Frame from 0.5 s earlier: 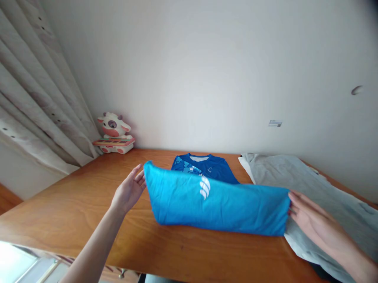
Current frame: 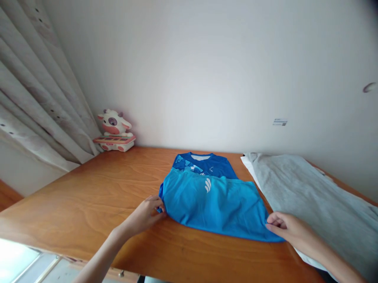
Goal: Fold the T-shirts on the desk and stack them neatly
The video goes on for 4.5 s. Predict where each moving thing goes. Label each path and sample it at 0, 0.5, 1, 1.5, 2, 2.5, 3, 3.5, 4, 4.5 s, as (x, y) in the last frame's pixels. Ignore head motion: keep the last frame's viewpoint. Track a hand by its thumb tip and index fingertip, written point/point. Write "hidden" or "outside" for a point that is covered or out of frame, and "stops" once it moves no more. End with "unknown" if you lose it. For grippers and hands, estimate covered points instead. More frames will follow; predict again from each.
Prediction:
blue printed T-shirt: (211, 198) (205, 198) (203, 222) (203, 225) (201, 212) (201, 202) (203, 193) (205, 192) (209, 205) (209, 205)
left hand: (168, 212)/(165, 215) (143, 218)/(143, 216) (132, 240)/(134, 231) (167, 191)/(159, 194) (156, 162)/(153, 159) (166, 165)/(167, 161) (171, 181)/(172, 181) (151, 207)/(140, 217) (195, 194)/(194, 182) (189, 206)/(185, 188)
right hand: (264, 224)/(267, 225) (275, 216)/(274, 213) (279, 256)/(279, 251) (254, 207)/(254, 206) (253, 175)/(253, 174) (234, 169)/(230, 167) (238, 180)/(238, 177) (266, 213)/(275, 225) (215, 197)/(211, 187) (215, 206)/(218, 192)

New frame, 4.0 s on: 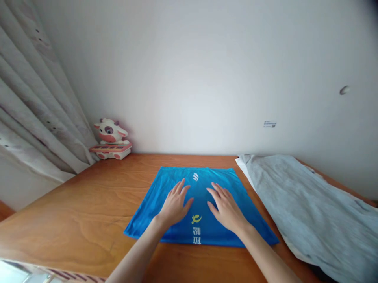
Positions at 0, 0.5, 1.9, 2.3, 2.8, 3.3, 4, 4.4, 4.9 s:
blue printed T-shirt: (200, 204) (200, 204) (200, 204) (198, 205) (202, 203) (207, 206) (219, 200) (262, 182) (307, 199)
left hand: (191, 198)/(190, 186) (186, 211)/(182, 192) (172, 184)/(170, 178) (169, 181)/(167, 181) (173, 183)/(172, 183) (176, 187)/(171, 183) (194, 171)/(194, 173) (223, 141)/(221, 138) (340, 214)/(331, 202)
right hand: (210, 200)/(207, 190) (211, 209)/(214, 195) (229, 187)/(232, 179) (231, 183)/(232, 183) (229, 189)/(235, 185) (232, 201)/(236, 193) (237, 213)/(244, 209) (274, 188)/(264, 190) (364, 214)/(367, 213)

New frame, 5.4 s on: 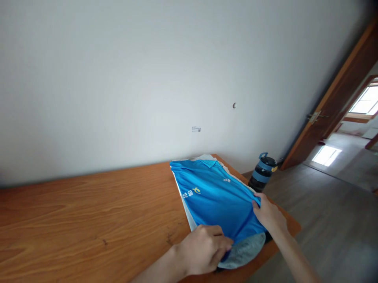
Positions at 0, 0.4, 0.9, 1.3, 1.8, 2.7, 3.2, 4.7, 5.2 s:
blue printed T-shirt: (216, 200) (211, 193) stops
left hand: (227, 248)/(233, 249) (216, 247)/(219, 219) (218, 228)/(219, 224) (218, 239)/(220, 221) (206, 270)/(215, 251) (90, 235)/(93, 221) (90, 235)/(93, 222) (90, 235)/(93, 221) (78, 229)/(84, 224)
right hand: (254, 200)/(255, 196) (213, 181)/(215, 187) (199, 161)/(205, 156) (186, 176)/(191, 171) (178, 187)/(185, 184) (139, 222)/(148, 206) (139, 222)/(148, 206) (139, 221)/(147, 206) (149, 212)/(150, 206)

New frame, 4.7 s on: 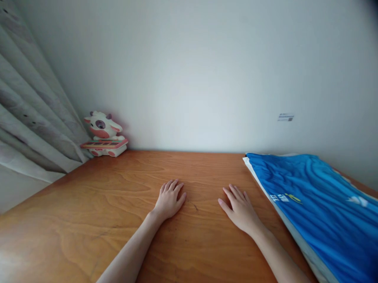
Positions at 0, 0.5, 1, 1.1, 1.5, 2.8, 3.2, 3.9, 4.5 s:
blue printed T-shirt: (316, 206) (316, 206) (362, 225) (345, 222) (322, 208) (118, 164) (116, 186) stops
grey T-shirt: (313, 259) (313, 259) (313, 259) (313, 259) (313, 259) (313, 259) (313, 259) (346, 230) (352, 235)
left hand: (183, 194)/(183, 184) (178, 186)/(179, 184) (187, 195)/(190, 197) (189, 199)/(193, 200) (184, 186)/(186, 177) (128, 171)/(119, 156) (188, 194)/(192, 188) (194, 203)/(198, 204) (194, 204)/(198, 206)
right hand: (220, 200)/(224, 189) (235, 195)/(232, 190) (326, 203)/(329, 209) (331, 199)/(331, 206) (281, 158)/(275, 166) (237, 199)/(235, 197) (240, 200)/(238, 198) (349, 217)/(346, 221) (351, 218)/(349, 221)

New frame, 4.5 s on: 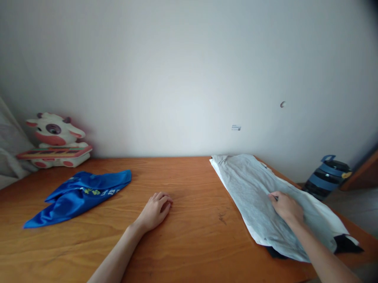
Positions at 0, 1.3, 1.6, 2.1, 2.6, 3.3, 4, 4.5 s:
grey T-shirt: (269, 203) (186, 198) (157, 226) (158, 201) (135, 193) (109, 184) stops
white T-shirt: (328, 218) (328, 218) (328, 218) (328, 218) (328, 218) (328, 218) (269, 200) (267, 198)
left hand: (169, 203)/(172, 204) (164, 209)/(162, 179) (173, 230)/(167, 182) (138, 169)/(144, 170) unknown
right hand: (270, 193)/(270, 196) (199, 161)/(203, 161) (191, 174)/(195, 174) unknown

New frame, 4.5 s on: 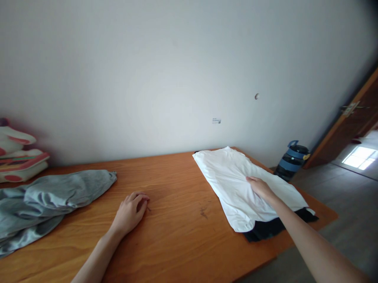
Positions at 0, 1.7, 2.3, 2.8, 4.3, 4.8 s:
white T-shirt: (245, 187) hidden (135, 204) (8, 161) (36, 218) (36, 218)
black T-shirt: (269, 228) (269, 228) (269, 228) (269, 228) (269, 228) (251, 190)
right hand: (247, 178)/(244, 181) (207, 183)/(209, 180) (199, 183)/(200, 183) (198, 183)/(199, 183) (229, 174)/(236, 179) (239, 177)/(240, 185)

